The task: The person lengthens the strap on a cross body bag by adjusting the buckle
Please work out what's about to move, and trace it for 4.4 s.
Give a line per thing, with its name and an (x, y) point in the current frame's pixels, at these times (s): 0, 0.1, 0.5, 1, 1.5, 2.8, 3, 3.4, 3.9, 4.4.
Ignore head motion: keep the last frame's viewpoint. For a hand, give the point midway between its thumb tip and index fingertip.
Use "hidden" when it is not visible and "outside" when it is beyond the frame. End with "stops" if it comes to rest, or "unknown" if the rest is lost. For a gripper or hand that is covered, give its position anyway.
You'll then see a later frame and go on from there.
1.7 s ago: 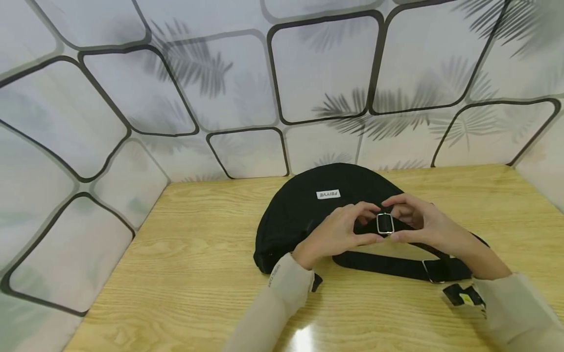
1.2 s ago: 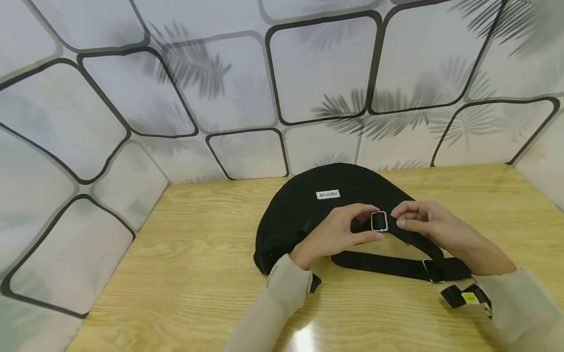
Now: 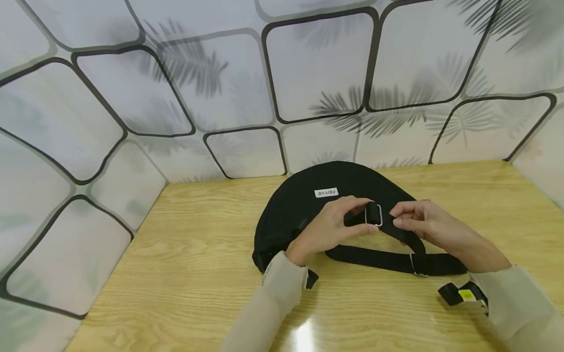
left hand: (375, 217) (375, 216) (382, 224) (377, 219) (382, 224) (380, 233) (377, 231) (383, 229) (376, 222) (364, 223)
right hand: (391, 223) (392, 222) (387, 222) (392, 224) (389, 223) (391, 220) (390, 216) (382, 210) (381, 219) (397, 217)

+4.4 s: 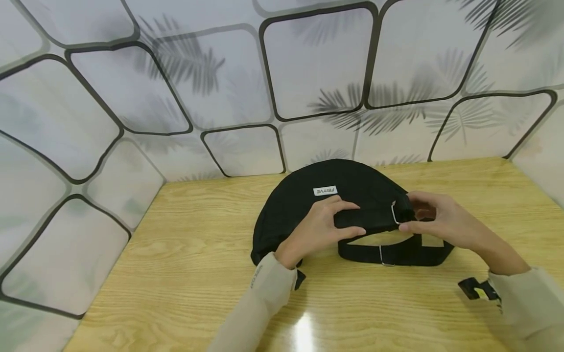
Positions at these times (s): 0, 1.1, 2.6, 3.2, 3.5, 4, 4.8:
left hand: (363, 221) (346, 220) (379, 218) (377, 217) (373, 212) (381, 225) (375, 230)
right hand: (396, 215) (407, 213) (386, 213) (388, 213) (390, 216) (384, 214) (384, 211)

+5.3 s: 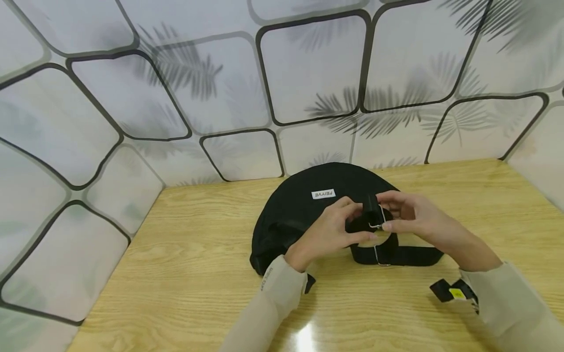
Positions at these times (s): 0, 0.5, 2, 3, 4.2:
left hand: (372, 223) (370, 221) (360, 225) (364, 232) (366, 255)
right hand: (373, 212) (369, 220) (428, 215) (443, 236) (445, 253)

